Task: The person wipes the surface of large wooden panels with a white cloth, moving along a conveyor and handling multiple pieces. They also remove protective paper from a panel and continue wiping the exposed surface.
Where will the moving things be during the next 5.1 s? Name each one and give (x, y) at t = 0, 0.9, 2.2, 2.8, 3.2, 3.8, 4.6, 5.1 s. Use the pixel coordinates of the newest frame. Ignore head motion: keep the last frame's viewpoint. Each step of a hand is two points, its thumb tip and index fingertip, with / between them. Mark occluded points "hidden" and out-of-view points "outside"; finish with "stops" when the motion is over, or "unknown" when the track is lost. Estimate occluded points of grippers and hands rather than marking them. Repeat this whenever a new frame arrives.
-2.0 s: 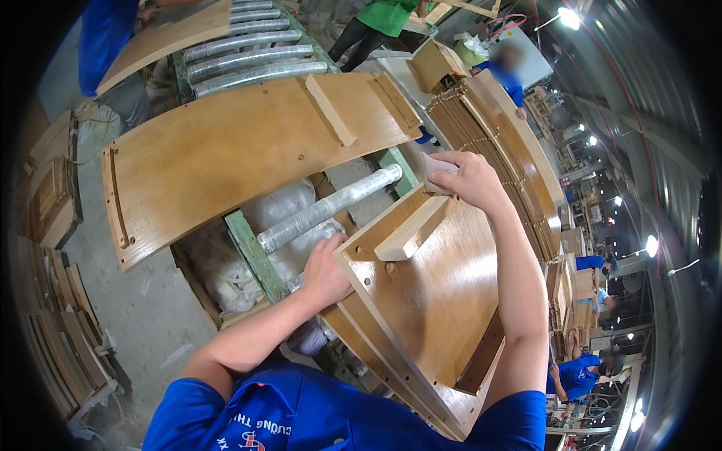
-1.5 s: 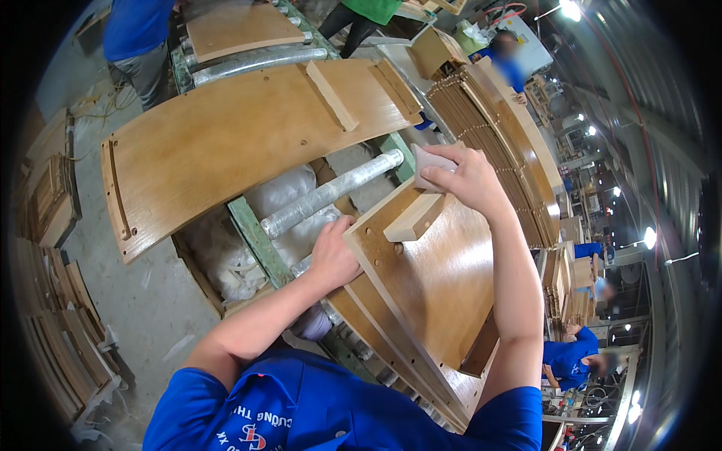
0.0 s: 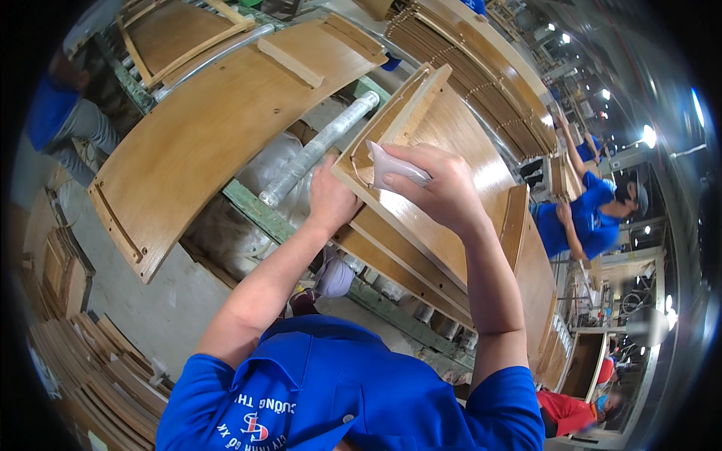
small white cloth-like pouch: (393, 168) (473, 256) (516, 322) (516, 326) (526, 258) (524, 197) (515, 235) (508, 268)
left hand: (366, 184)/(364, 166) (359, 183)/(360, 166) (412, 287)/(422, 280) (443, 285)/(440, 265) (435, 272)/(433, 257) (425, 274)/(421, 259) (440, 272)/(436, 259) (443, 270)/(443, 257)
right hand: (391, 180)/(391, 151) (470, 260)/(479, 241) (516, 324)/(522, 317) (518, 328)/(523, 320) (536, 258)/(528, 249) (521, 197)/(522, 194) (513, 238)/(513, 230) (507, 273)/(506, 261)

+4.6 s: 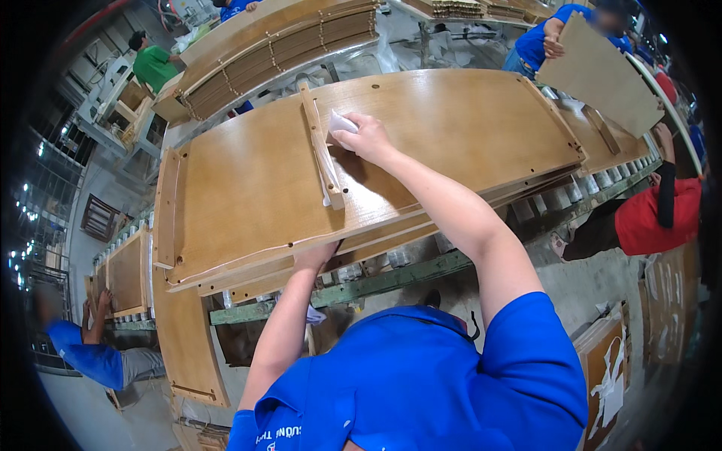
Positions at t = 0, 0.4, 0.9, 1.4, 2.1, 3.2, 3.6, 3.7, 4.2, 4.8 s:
small white cloth-like pouch: (341, 125) (355, 162) (364, 176) (414, 178) (391, 262) (384, 286) (378, 288) (385, 286) (390, 282) (394, 284)
left hand: (339, 228)/(330, 221) (335, 226)/(330, 215) (338, 227)/(329, 215) (350, 220)/(341, 209) (346, 216)/(339, 205) (342, 218)/(334, 208) (346, 237)/(334, 226) (356, 269)/(354, 250) (315, 228)/(318, 207) (249, 193)/(252, 196)
right hand: (335, 133)/(339, 122) (351, 172)/(351, 158) (359, 185)/(360, 168) (427, 163)/(397, 163) (397, 239)/(393, 271) (385, 266)/(355, 275) (380, 268)/(348, 288) (385, 266)/(353, 288) (394, 258)/(360, 285) (398, 258)/(365, 287)

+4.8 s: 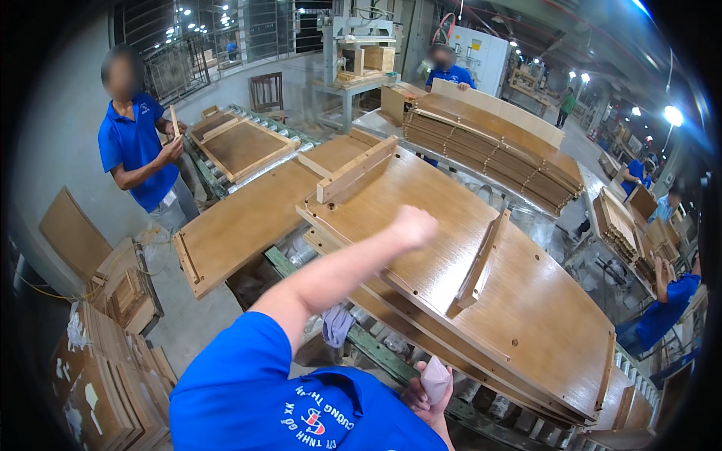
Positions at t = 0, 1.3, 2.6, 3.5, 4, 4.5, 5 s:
small white cloth-like pouch: (435, 380) (439, 381) (432, 383) (458, 394) (455, 398) (473, 390) (542, 306)
left hand: (423, 235)/(420, 238) (418, 316)/(428, 306) (437, 313)/(435, 304) (435, 303)/(432, 288) (440, 304)/(440, 290) (440, 312)/(439, 301) unknown
right hand: (453, 368)/(422, 363) (448, 375)/(431, 358) (452, 374)/(428, 358) (468, 381)/(447, 376) (464, 391)/(454, 371) (494, 383)/(477, 360) (554, 300)/(540, 290)

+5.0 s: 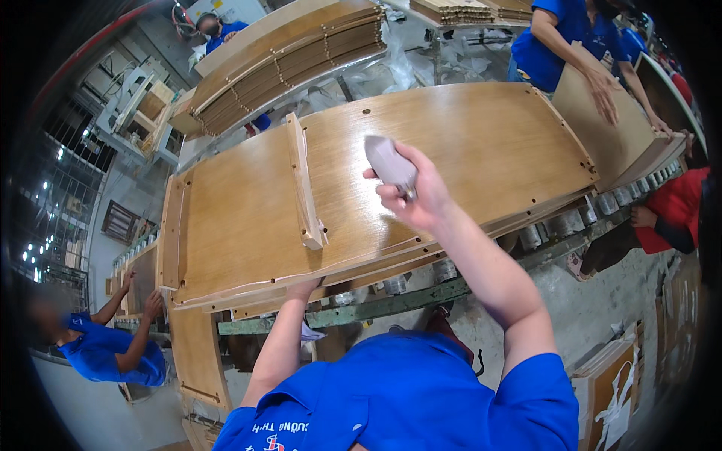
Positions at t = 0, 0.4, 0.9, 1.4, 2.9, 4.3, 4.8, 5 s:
small white cloth-like pouch: (390, 165) (326, 112) (308, 122) (315, 187) (571, 250) (454, 224) (518, 212) (540, 206)
right hand: (397, 146)/(373, 153) (320, 109)/(326, 98) (303, 126)/(311, 115) (316, 190)/(327, 181) (574, 239)/(562, 229) (450, 231)/(445, 210) (513, 215)/(514, 198) (536, 208)/(538, 194)

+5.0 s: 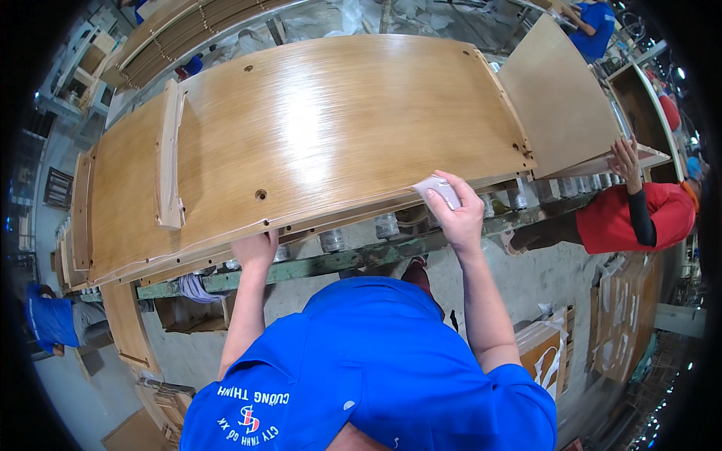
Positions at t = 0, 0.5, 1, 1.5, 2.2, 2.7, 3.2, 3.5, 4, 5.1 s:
small white cloth-like pouch: (438, 191) (458, 189) (511, 179) (537, 176) (542, 162) (530, 125) (514, 98) (509, 87) (488, 51) (492, 66)
left hand: (272, 221)/(260, 208) (269, 223)/(258, 211) (325, 235)/(322, 215) (374, 197)/(363, 186) (364, 192)/(354, 185) (357, 203)/(344, 196) (355, 207)/(338, 193) (354, 205)/(341, 192) (364, 205)/(350, 188) (358, 202)/(347, 189)
right hand: (430, 193)/(438, 176) (454, 190)/(461, 174) (507, 176)/(514, 166) (535, 174)/(540, 165) (540, 160)/(543, 151) (528, 125)/(528, 118) (513, 97)/(512, 91) (508, 86)/(507, 79) (486, 49)/(486, 45) (490, 65)/(490, 62)

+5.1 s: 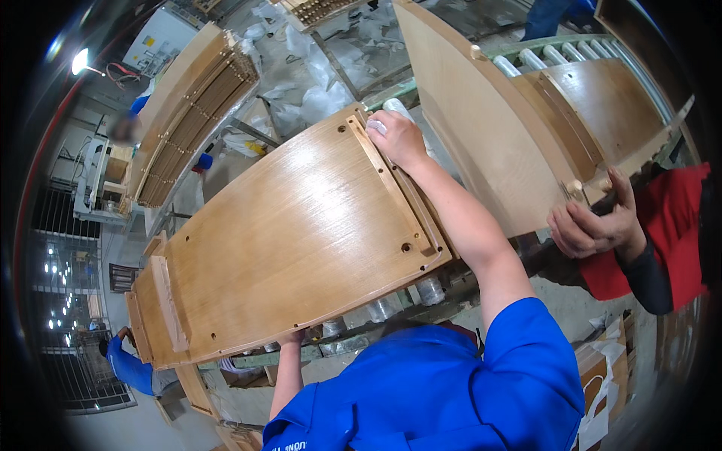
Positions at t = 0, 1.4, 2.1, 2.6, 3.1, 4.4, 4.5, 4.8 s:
small white cloth-like pouch: (376, 126) (423, 322) (456, 271) (466, 232) (457, 323) (442, 345) (435, 347) (408, 354)
left hand: (303, 310)/(293, 301) (310, 319)/(297, 305) (361, 431)/(356, 424) (362, 410)/(361, 405) (386, 393)/(384, 381) (388, 348)/(392, 342) (386, 358)/(393, 355) (376, 391)/(385, 393)
right hand: (369, 129)/(374, 122) (432, 300)/(402, 312) (468, 262)/(453, 259) (467, 220)/(466, 216) (457, 310)/(438, 312) (432, 345)/(434, 343) (425, 348)/(427, 346) (399, 357)/(403, 354)

